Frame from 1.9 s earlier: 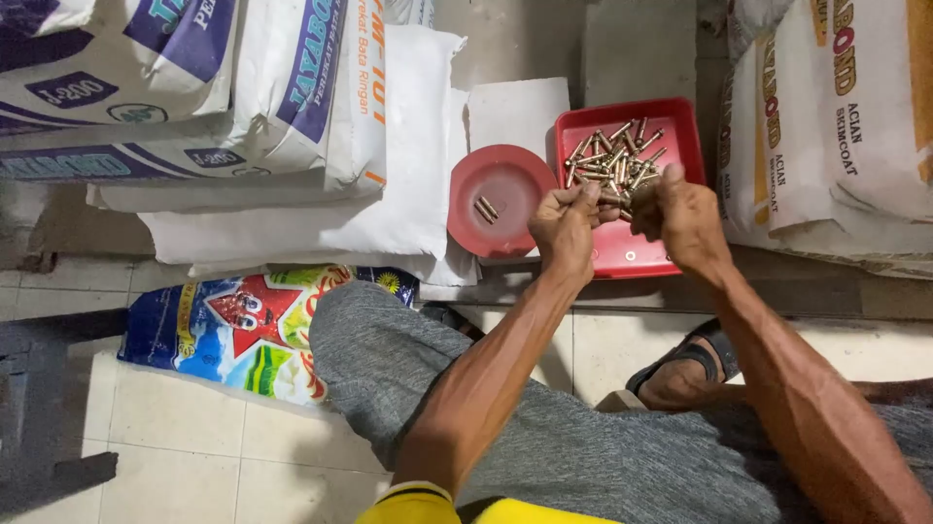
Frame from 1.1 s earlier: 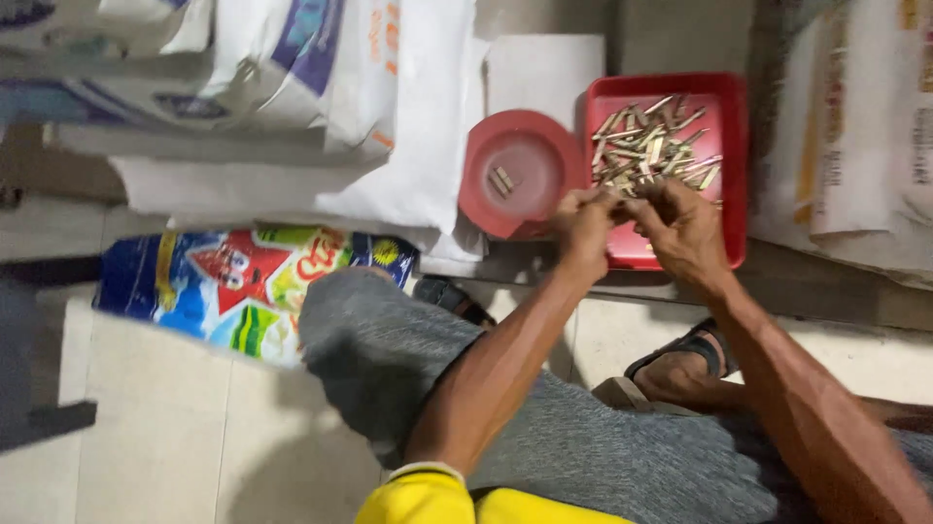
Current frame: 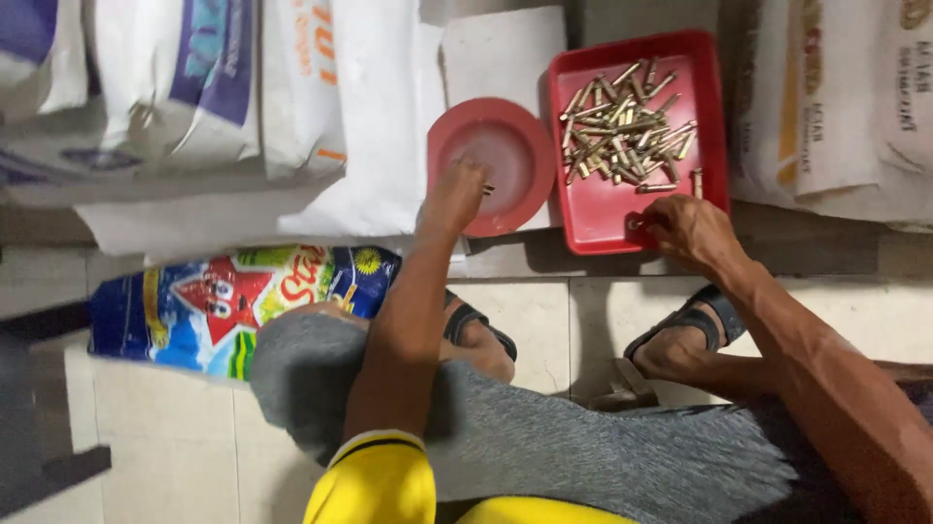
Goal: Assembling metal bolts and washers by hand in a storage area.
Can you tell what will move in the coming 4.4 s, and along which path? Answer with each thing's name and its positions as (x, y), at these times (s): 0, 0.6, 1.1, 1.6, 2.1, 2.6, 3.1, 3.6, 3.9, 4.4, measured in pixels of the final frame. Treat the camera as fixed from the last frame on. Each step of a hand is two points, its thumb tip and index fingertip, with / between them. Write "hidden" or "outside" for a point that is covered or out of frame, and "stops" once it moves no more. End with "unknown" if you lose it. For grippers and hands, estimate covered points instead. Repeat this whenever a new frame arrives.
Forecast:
brass anchor bolt: hidden (485, 178) (539, 189) (632, 209) (611, 189) (586, 189) (598, 204) stops
small metal nut: hidden hidden hidden (677, 226) (677, 226) (646, 213) (611, 198) (611, 206) stops
left hand: (480, 191)/(483, 176) (485, 179)/(490, 178) (568, 188)/(552, 171) (632, 228)/(632, 194) (611, 198)/(605, 180) (598, 198)/(585, 190) (595, 212)/(599, 198) (598, 218)/(604, 221) (592, 217)/(596, 225) (593, 219)/(595, 229)
right hand: (656, 227)/(647, 218) (642, 229)/(637, 212) (628, 209)/(632, 199) (647, 210)/(655, 177) (637, 187)/(642, 157) (695, 204)/(693, 193) (618, 201)/(610, 191) (622, 201)/(623, 206) (615, 192)/(628, 220) (624, 206)/(636, 221)

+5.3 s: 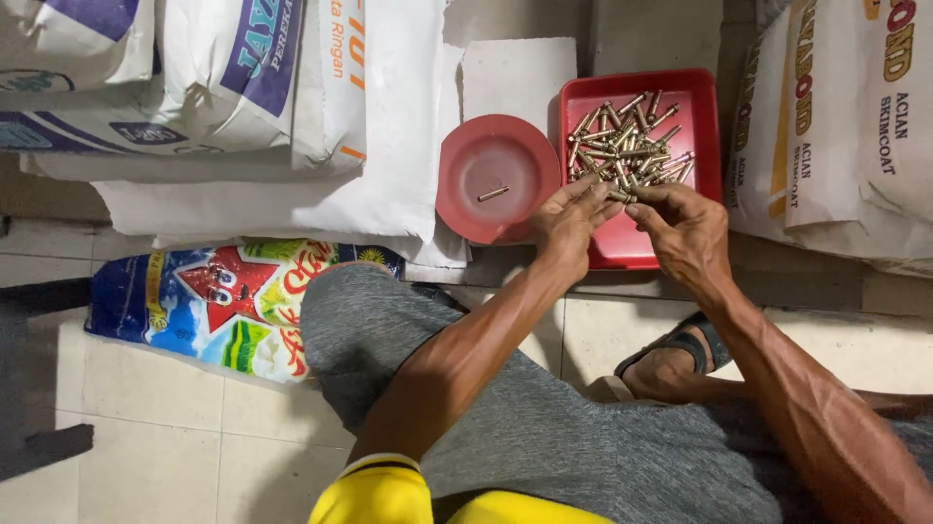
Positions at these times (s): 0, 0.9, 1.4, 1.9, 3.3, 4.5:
brass anchor bolt: (618, 196) (638, 183) (640, 177) (634, 184) (627, 195) hidden
small metal nut: (631, 198) (652, 187) hidden hidden hidden hidden
left hand: (601, 188)/(596, 179) (621, 171)/(616, 165) (630, 162)/(624, 155) (613, 171)/(605, 174) (609, 174)/(601, 176) (486, 194)/(497, 184)
right hand: (629, 207)/(634, 191) (656, 194)/(660, 191) (660, 180)/(646, 201) (651, 193)/(650, 185) (689, 168)/(664, 191) (690, 243)/(694, 248)

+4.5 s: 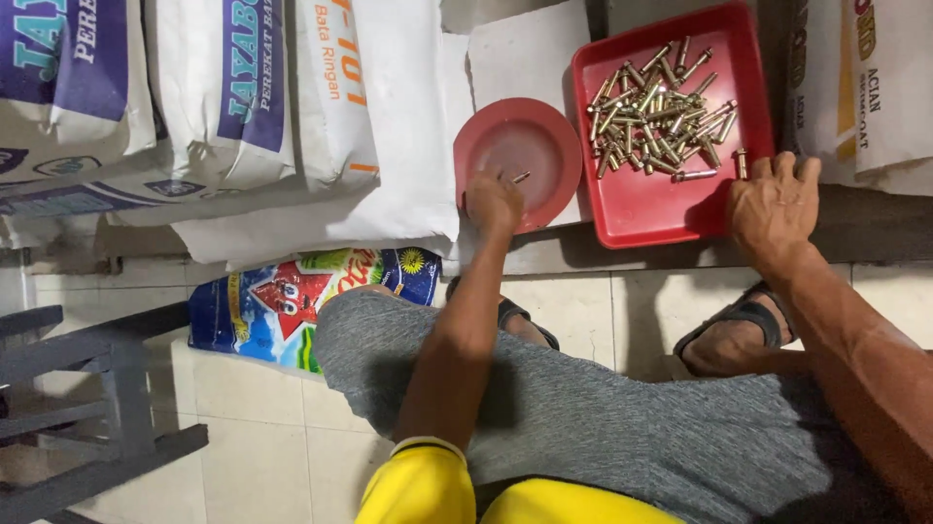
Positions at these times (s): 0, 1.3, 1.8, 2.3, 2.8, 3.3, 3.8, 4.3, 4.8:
brass anchor bolt: (519, 179) (612, 181) (646, 189) (628, 181) (606, 171) (646, 182) (646, 188) (647, 191) (658, 185)
left hand: (505, 181)/(515, 169) (618, 199)/(620, 182) (649, 203)/(652, 187) (639, 188)/(641, 173) (615, 177)/(613, 166) (646, 189)/(654, 187) (636, 192)/(644, 197) (646, 205)/(648, 202) (634, 199)/(648, 197)
right hand: (737, 203)/(744, 207) (742, 128)/(731, 139) (665, 171)/(667, 177) (688, 177)/(685, 168) (722, 197)/(726, 194) (674, 175)/(668, 164) (676, 184)/(653, 173) (655, 189)/(653, 186) (668, 176)/(679, 204)

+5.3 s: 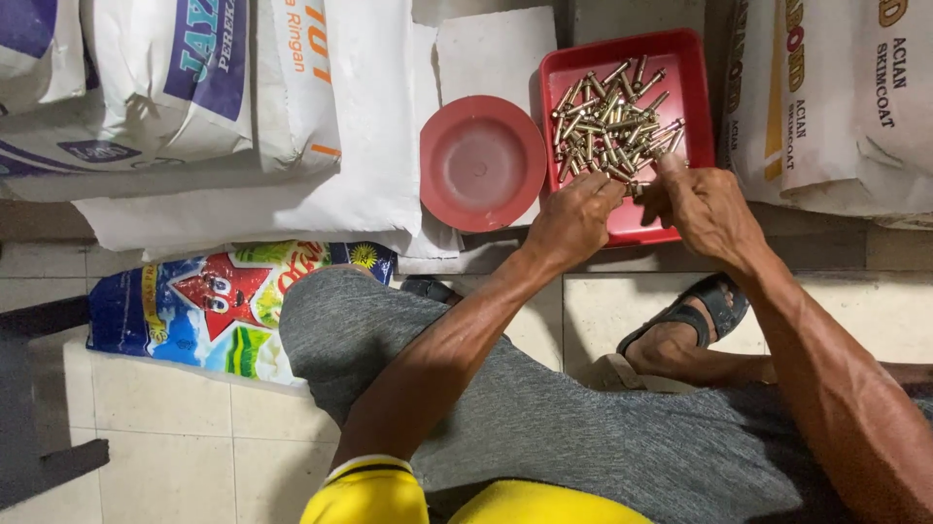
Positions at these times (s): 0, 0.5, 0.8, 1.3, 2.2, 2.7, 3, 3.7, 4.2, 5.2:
handful of brass bolts: hidden hidden hidden hidden (627, 159) (637, 143) (613, 115) (495, 179) (481, 182) (481, 182)
left hand: (604, 202)/(617, 201) (612, 184)/(612, 187) (611, 200)/(620, 188) (553, 119)/(560, 115) (539, 143)/(545, 133) (501, 166)/(503, 170) (474, 169)/(476, 167) (465, 171)/(470, 167) (615, 157)/(590, 102) (623, 151)/(626, 145)
right hand: (658, 158)/(647, 222) (698, 143)/(658, 205) (646, 181)/(647, 158) (618, 173)/(618, 159) (608, 194)/(615, 184) (638, 153)/(640, 143) (599, 133)/(598, 122) (504, 163)/(498, 144) (613, 185)/(621, 132) (610, 166)/(614, 159)

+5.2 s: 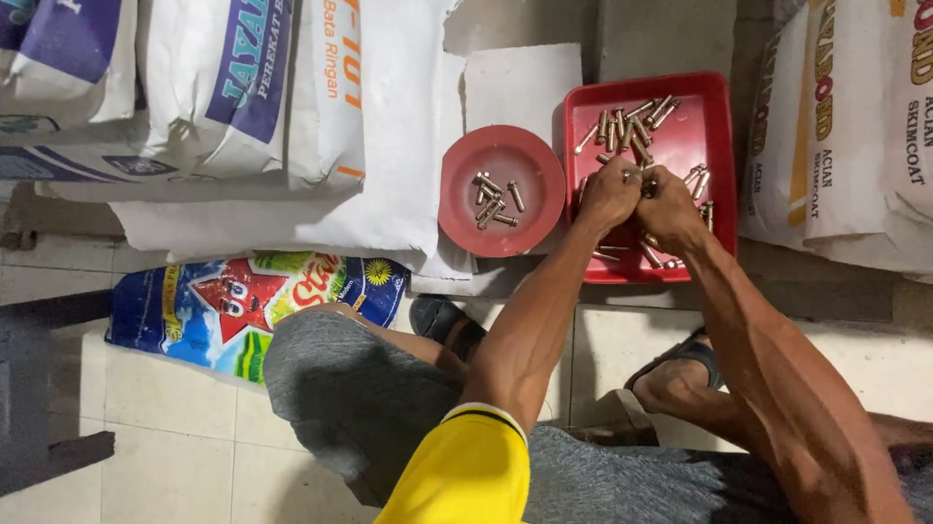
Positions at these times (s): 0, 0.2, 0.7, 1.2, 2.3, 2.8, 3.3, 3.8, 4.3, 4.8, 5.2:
handful of brass bolts: (639, 180) (637, 173) (511, 178) (515, 186) (493, 196) (493, 196) (493, 196) hidden hidden hidden hidden
handful of brass bolts: hidden hidden hidden hidden (644, 150) (640, 146) (624, 145) (508, 183) (488, 189) hidden hidden
handful of brass bolts: hidden hidden hidden hidden hidden hidden hidden (623, 223) (623, 223) (654, 227) (664, 208)
left hand: (640, 181)/(643, 176) (638, 170)/(640, 167) (506, 177)/(509, 169) (492, 167)/(490, 162) (628, 184)/(630, 143) (634, 152)/(638, 147) (626, 153)/(621, 142) (496, 174)/(497, 166) (576, 191)/(575, 173) (634, 225)/(601, 196) (649, 202)/(630, 184)
right hand: (626, 195)/(630, 188) (619, 185)/(624, 181) (508, 195)/(503, 179) (550, 171)/(530, 159) (638, 175)/(652, 145) (644, 145)/(644, 144) (622, 153)/(619, 153) (508, 174)/(506, 172) (597, 180)/(598, 178) (660, 255)/(706, 211) (648, 240)/(673, 199)

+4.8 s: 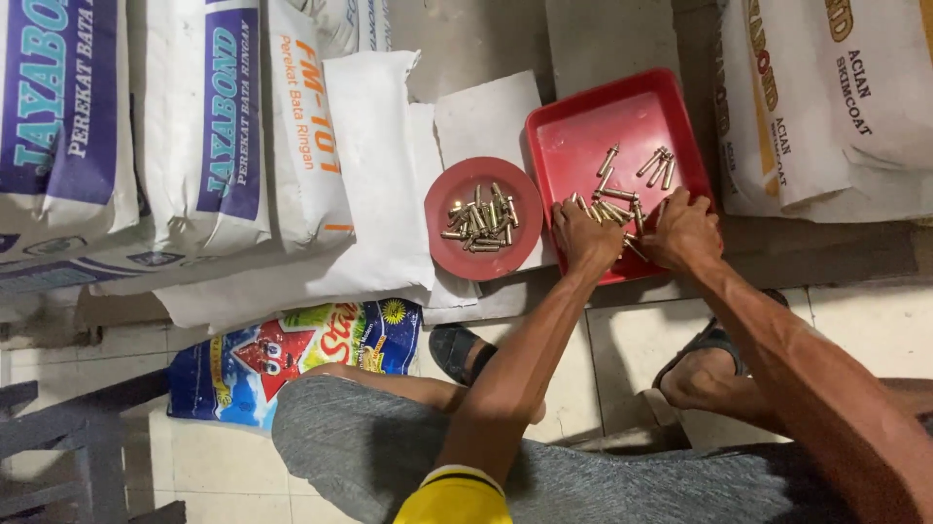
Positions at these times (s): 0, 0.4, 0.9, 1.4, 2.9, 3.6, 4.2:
handful of brass bolts: (624, 221) (625, 203) (603, 193) (605, 188) (467, 210) (458, 217) hidden
handful of brass bolts: hidden hidden hidden hidden (634, 169) (637, 170) (608, 186)
left hand: (607, 223)/(573, 202) (613, 200)/(597, 185) (597, 194)/(584, 201) (603, 197)/(602, 201) (456, 201)/(460, 198) (532, 178)/(523, 197) (573, 219)/(572, 163)
right hand: (646, 246)/(682, 194) (626, 234)/(643, 190) (597, 206)/(613, 183) (603, 204)/(613, 195) (463, 198)/(463, 199) (631, 174)/(657, 144) (600, 218)/(610, 170)

